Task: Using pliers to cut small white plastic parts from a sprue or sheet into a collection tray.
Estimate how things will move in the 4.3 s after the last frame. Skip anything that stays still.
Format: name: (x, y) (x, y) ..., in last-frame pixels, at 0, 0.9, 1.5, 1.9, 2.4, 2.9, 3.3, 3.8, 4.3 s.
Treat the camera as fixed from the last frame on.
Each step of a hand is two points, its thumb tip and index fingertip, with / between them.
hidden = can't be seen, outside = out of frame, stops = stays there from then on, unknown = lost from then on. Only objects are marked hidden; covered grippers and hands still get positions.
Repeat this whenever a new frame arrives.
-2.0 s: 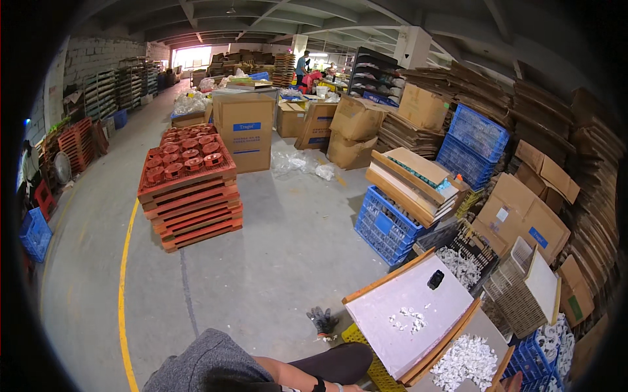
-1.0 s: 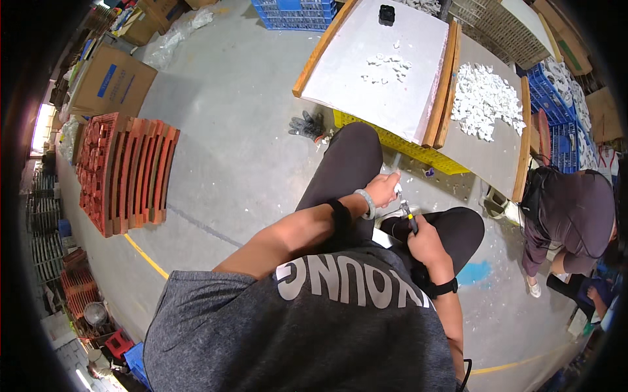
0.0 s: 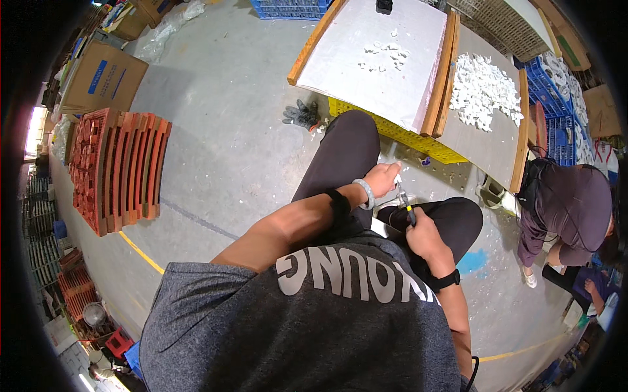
left hand: (399, 163)/(397, 183) (399, 165)/(399, 179) (395, 162)/(395, 183) (399, 167)/(399, 176) (406, 169)/(401, 184) (403, 166)/(405, 177) (405, 162)/(407, 170) (396, 182)/(401, 189) (394, 173)/(401, 183)
right hand: (412, 225)/(412, 218) (409, 235)/(402, 223) (415, 220)/(415, 212) (415, 227)/(414, 217) (417, 232)/(419, 213) (410, 217)/(409, 206) (408, 190)/(408, 181) (402, 227)/(401, 221) (404, 230)/(400, 227)

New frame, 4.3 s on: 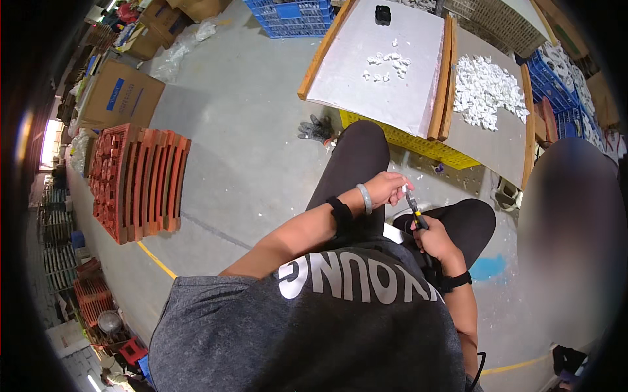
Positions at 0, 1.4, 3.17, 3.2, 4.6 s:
right hand: (417, 235)/(413, 232) (422, 233)/(427, 218) (417, 240)/(413, 231) (416, 241)/(413, 231) (414, 218)/(413, 211)

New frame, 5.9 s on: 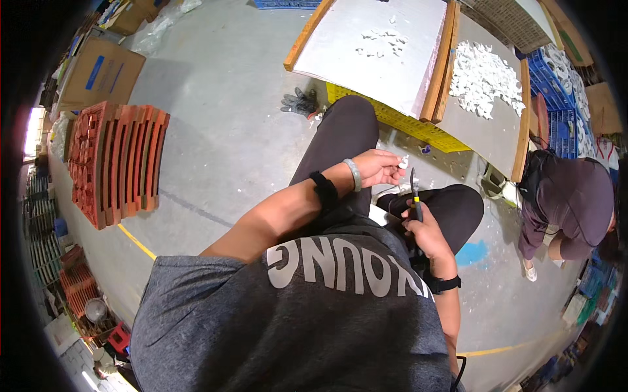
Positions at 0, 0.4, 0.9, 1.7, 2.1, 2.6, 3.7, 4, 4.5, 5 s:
right hand: (408, 224)/(406, 205) (416, 220)/(424, 194) (419, 216)/(427, 196) (421, 218)/(429, 196) (417, 219)/(427, 194) (419, 217)/(425, 196) (419, 217)/(421, 198) (422, 222)/(422, 199) (419, 222)/(423, 199) (418, 222)/(420, 203)

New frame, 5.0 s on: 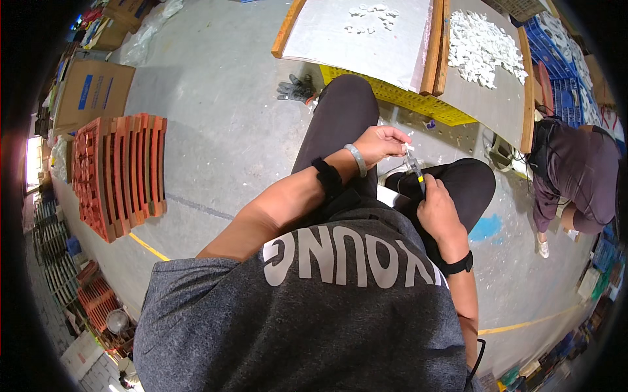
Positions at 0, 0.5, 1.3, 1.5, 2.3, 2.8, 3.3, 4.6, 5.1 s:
right hand: (428, 200)/(428, 180) (434, 201)/(434, 177) (432, 201)/(430, 182) (431, 201)/(432, 175) (435, 201)/(431, 183) (430, 201)/(431, 178) (433, 200)/(432, 181) (430, 200)/(436, 169) (429, 196)/(434, 174)

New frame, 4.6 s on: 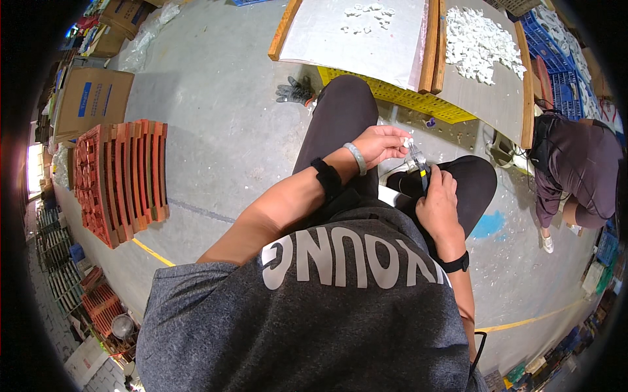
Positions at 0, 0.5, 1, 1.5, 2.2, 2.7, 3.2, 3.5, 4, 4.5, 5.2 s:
left hand: (401, 141)/(409, 138) (403, 145)/(408, 143) (400, 140)/(408, 142) (400, 141)/(405, 142) (399, 138)/(407, 141) (398, 138)/(403, 140) (398, 137)/(404, 137) (398, 138)/(403, 138) (398, 136)/(404, 137) (400, 137)/(407, 145) (404, 144)/(408, 154)

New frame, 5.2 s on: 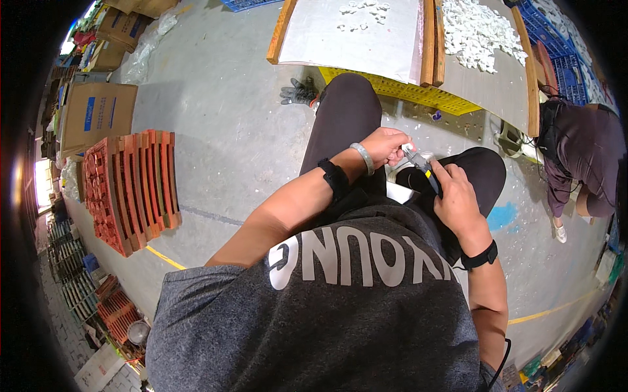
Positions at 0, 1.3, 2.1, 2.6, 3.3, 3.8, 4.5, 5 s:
black and yellow pliers: (428, 173) (443, 165) (446, 165) (466, 143) (465, 82) (462, 86) stops
small white plastic part: (406, 147) (408, 134) (369, 36) stops
left hand: (409, 139)/(414, 149) (402, 132)/(414, 130) (371, 49)/(362, 49) (378, 97)/(382, 92) (383, 99)/(383, 98) stops
right hand: (444, 193)/(436, 163) (451, 188)/(445, 163) (442, 189)/(439, 167) (460, 166)/(456, 148) (471, 93)/(459, 82) (468, 98)/(454, 89) (467, 97)/(455, 89) (462, 93)/(452, 84)

